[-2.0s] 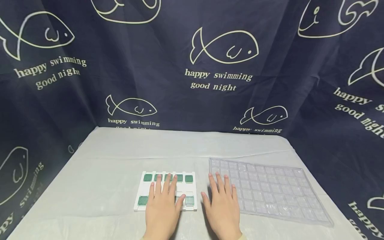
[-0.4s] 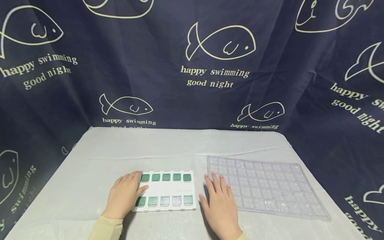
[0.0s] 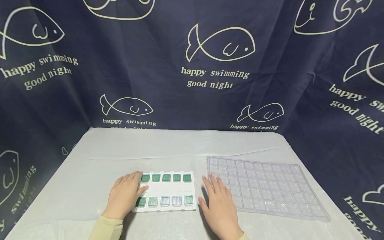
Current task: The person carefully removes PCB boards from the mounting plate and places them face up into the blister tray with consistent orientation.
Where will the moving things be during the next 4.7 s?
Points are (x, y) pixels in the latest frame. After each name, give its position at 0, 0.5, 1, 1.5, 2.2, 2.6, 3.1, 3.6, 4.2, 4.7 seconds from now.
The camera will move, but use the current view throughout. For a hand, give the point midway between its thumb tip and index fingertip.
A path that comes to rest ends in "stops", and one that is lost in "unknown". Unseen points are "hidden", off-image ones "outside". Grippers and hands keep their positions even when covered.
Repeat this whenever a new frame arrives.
right hand: (205, 189) (206, 189) (198, 177) (190, 178) stops

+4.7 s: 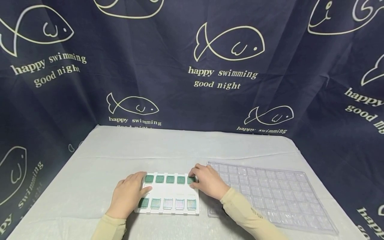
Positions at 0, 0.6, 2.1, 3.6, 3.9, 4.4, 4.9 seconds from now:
small green square PCB: (191, 180) (191, 180) (206, 168) (214, 169) stops
right hand: (193, 183) (193, 181) (208, 170) (216, 171) stops

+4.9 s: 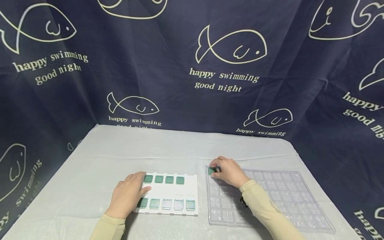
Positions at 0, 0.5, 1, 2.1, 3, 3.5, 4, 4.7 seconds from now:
right hand: (214, 172) (213, 172) (213, 173) (200, 171) (182, 181) stops

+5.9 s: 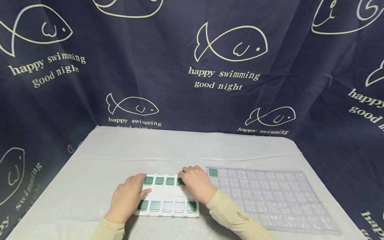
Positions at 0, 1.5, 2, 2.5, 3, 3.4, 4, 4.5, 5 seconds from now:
small green square PCB: (181, 181) (181, 182) (185, 179) (190, 174) (201, 169) (209, 168) (217, 166) (222, 167) (223, 169)
right hand: (184, 183) (185, 182) (187, 181) (193, 175) (203, 171) (211, 170) (220, 168) (225, 168) (226, 171)

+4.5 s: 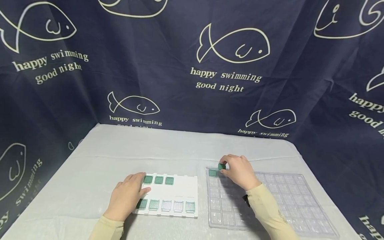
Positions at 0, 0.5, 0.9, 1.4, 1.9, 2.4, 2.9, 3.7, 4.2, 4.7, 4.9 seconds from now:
right hand: (225, 169) (226, 172) (226, 173) (225, 174) (226, 174) (226, 174) (225, 173) (222, 172) (217, 173) (207, 174) (202, 173)

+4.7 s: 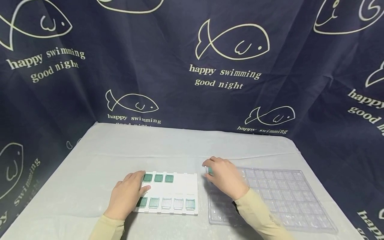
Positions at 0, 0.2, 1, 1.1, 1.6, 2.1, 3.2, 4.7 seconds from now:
right hand: (207, 171) (201, 171) (175, 176) (173, 177) (171, 181) (172, 181) stops

